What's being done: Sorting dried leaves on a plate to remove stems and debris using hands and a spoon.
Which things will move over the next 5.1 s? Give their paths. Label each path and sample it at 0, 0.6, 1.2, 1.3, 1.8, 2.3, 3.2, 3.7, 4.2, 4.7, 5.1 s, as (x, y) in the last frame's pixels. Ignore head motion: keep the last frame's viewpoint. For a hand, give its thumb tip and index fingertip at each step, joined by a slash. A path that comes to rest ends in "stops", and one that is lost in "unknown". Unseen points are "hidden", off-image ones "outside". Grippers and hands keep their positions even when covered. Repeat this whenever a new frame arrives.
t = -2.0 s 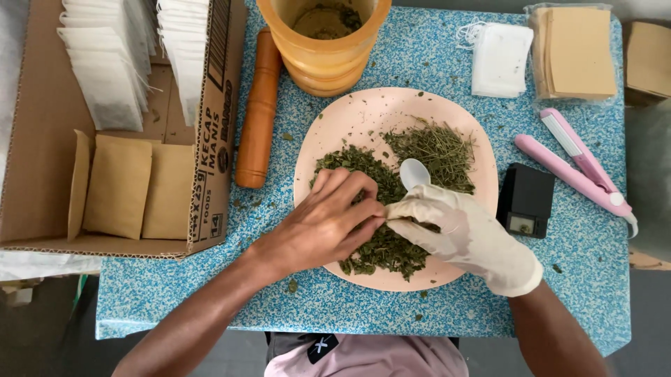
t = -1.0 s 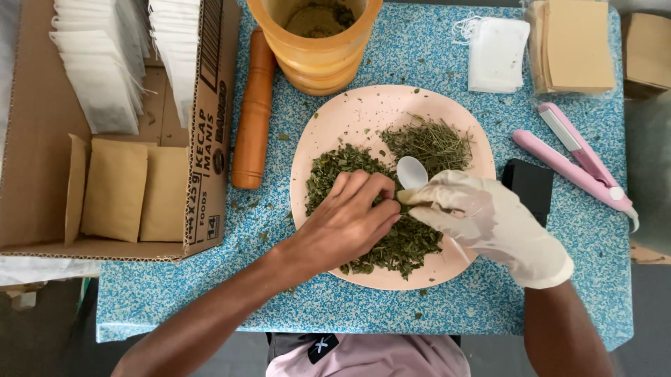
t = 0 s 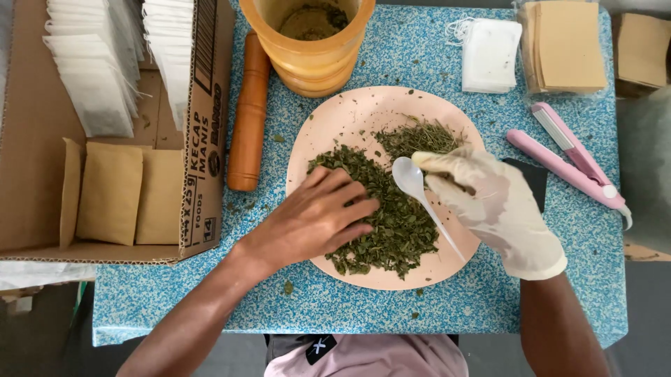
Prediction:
pile of dried green leaves: (377, 214) (366, 214) (370, 214) (371, 214) (373, 213) (371, 212) (370, 212) (363, 213) stops
left hand: (370, 232)/(374, 208) (350, 187)/(352, 180) (362, 206)/(352, 210) (366, 209)/(357, 206) (320, 185)/(350, 183) (360, 205)/(359, 201) (346, 185)/(355, 177) (328, 172)/(344, 162) (352, 227)/(356, 218) (335, 198)/(357, 197) (338, 180)/(346, 172)
right hand: (431, 179)/(417, 159) (379, 233)/(364, 216) (391, 215)/(380, 200) (387, 215)/(376, 193) (444, 161)/(440, 148) (395, 235)/(382, 210) (379, 181)/(386, 166) (377, 212)/(375, 198) (386, 209)/(386, 205) (396, 243)/(375, 222) (387, 214)/(373, 186)

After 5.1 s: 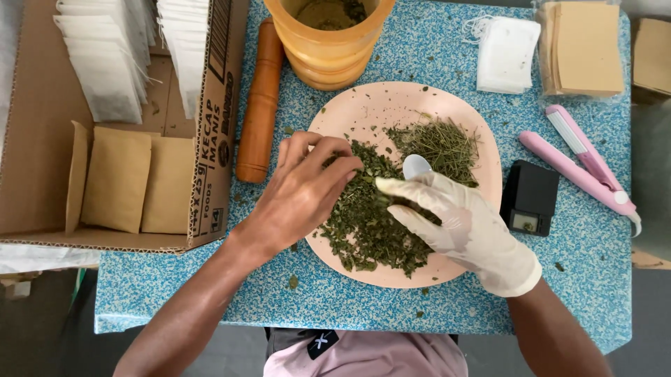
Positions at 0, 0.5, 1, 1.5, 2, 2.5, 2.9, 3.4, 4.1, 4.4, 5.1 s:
left hand: (349, 176)/(358, 168) (361, 235)/(382, 235) (367, 239)/(373, 217) (362, 256)/(364, 246) (359, 194)/(371, 178) (357, 180)/(362, 166) (367, 195)/(368, 182) (385, 217)/(388, 206) (376, 215)/(401, 195) (379, 211)/(397, 196) (377, 200)/(377, 176)
right hand: (396, 212)/(384, 183) (427, 212)/(405, 195) (410, 240)/(391, 231) (406, 225)/(383, 196) (394, 228)/(373, 210) (431, 232)/(418, 230) (422, 232)/(413, 223) (400, 214)/(400, 212) (400, 213)/(390, 210) (401, 213)/(390, 205) (464, 156)/(458, 143)

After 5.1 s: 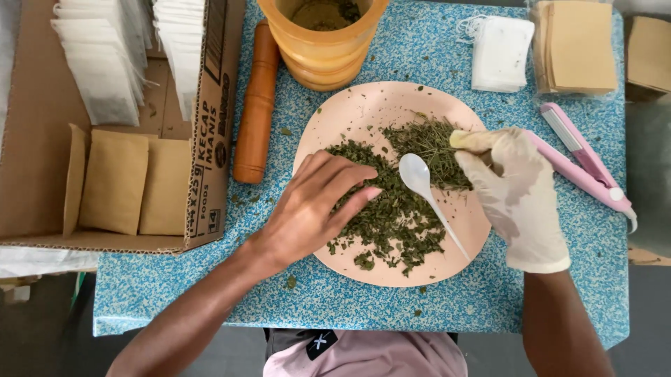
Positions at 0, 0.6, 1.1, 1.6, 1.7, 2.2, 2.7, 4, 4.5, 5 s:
pile of dried green leaves: (382, 209) (378, 208) (366, 208) stops
left hand: (375, 198)/(375, 174) (352, 173)/(348, 155) (353, 190)/(350, 175) (348, 201)/(348, 204) (348, 200)/(348, 204) (353, 199)/(359, 202) (356, 201)/(359, 201) (323, 156)/(326, 155) (325, 162)/(324, 162) (331, 173)/(336, 172)
right hand: (461, 154)/(455, 142) (427, 176)/(425, 168) (381, 204)/(371, 184) (375, 206)/(367, 182) (377, 208)/(369, 183) (372, 212)/(371, 190) (382, 204)/(376, 192) (420, 174)/(416, 166) (380, 216)/(368, 191) (387, 160)/(373, 144)

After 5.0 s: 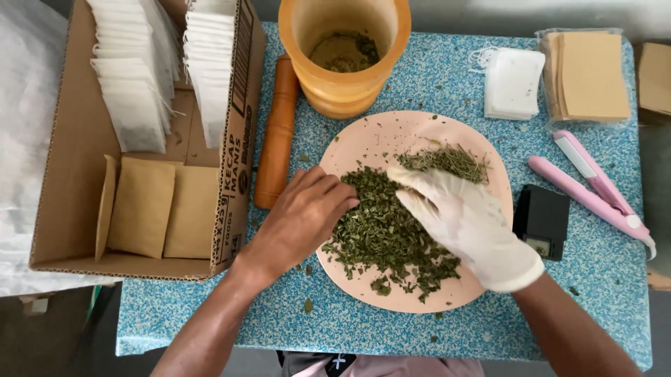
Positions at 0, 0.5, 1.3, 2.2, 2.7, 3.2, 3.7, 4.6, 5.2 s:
pile of dried green leaves: (386, 231) (385, 233) (387, 239) (387, 239) (388, 235) (393, 232) (392, 237) stops
left hand: (348, 202)/(353, 201) (346, 190)/(350, 189) (368, 204)/(378, 199) (367, 197)/(376, 190) (349, 185)/(355, 183) (337, 184)/(359, 186) (362, 198)/(381, 202) (376, 210)/(373, 205) (375, 210)/(384, 211)
right hand: (403, 191)/(389, 175) (369, 160)/(371, 161) (378, 206)/(384, 191) (405, 189)/(404, 188) (485, 163)/(486, 164) (460, 187)/(446, 177) (387, 204)/(393, 191) (467, 182)/(458, 171) (402, 220)/(399, 200)

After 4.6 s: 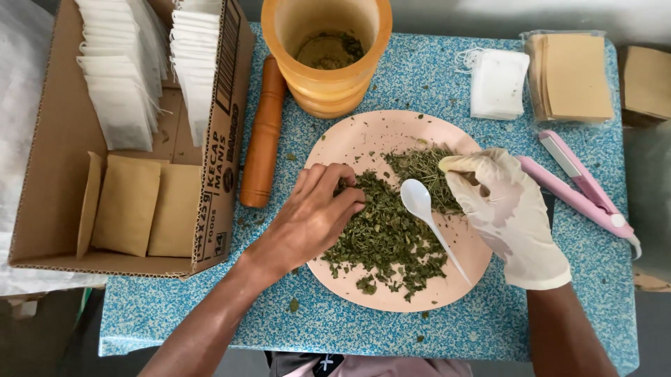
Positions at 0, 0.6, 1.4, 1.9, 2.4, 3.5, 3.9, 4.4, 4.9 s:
left hand: (361, 207)/(358, 202) (360, 207)/(368, 208) (361, 207)/(367, 208) (360, 212)/(368, 213) (356, 199)/(363, 196) (370, 208)/(376, 208) (349, 194)/(359, 193) (348, 193)/(363, 188) (369, 211)/(381, 206)
right hand: (453, 180)/(444, 170) (387, 217)/(384, 197) (376, 216)/(376, 205) (387, 207)/(382, 201) (426, 187)/(422, 177) (392, 211)/(388, 197) (426, 182)/(423, 183) (437, 180)/(426, 162) (389, 216)/(386, 210)

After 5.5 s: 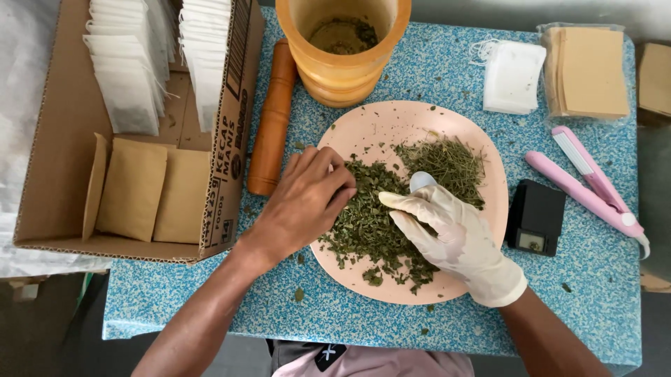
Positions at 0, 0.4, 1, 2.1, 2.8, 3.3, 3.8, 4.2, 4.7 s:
left hand: (349, 191)/(345, 195) (352, 192)/(363, 195) (363, 205)/(371, 206) (379, 210)/(390, 209) (372, 214)/(383, 215) (375, 210)/(379, 211) (373, 202)/(368, 198) (362, 205)/(356, 200) (349, 213)/(352, 212)
right hand: (392, 211)/(387, 198) (392, 207)/(391, 185) (395, 208)/(388, 200) (403, 210)/(403, 199) (421, 198)/(422, 180) (398, 219)/(397, 209) (469, 175)/(459, 163) (403, 234)/(392, 218) (400, 228)/(397, 221)

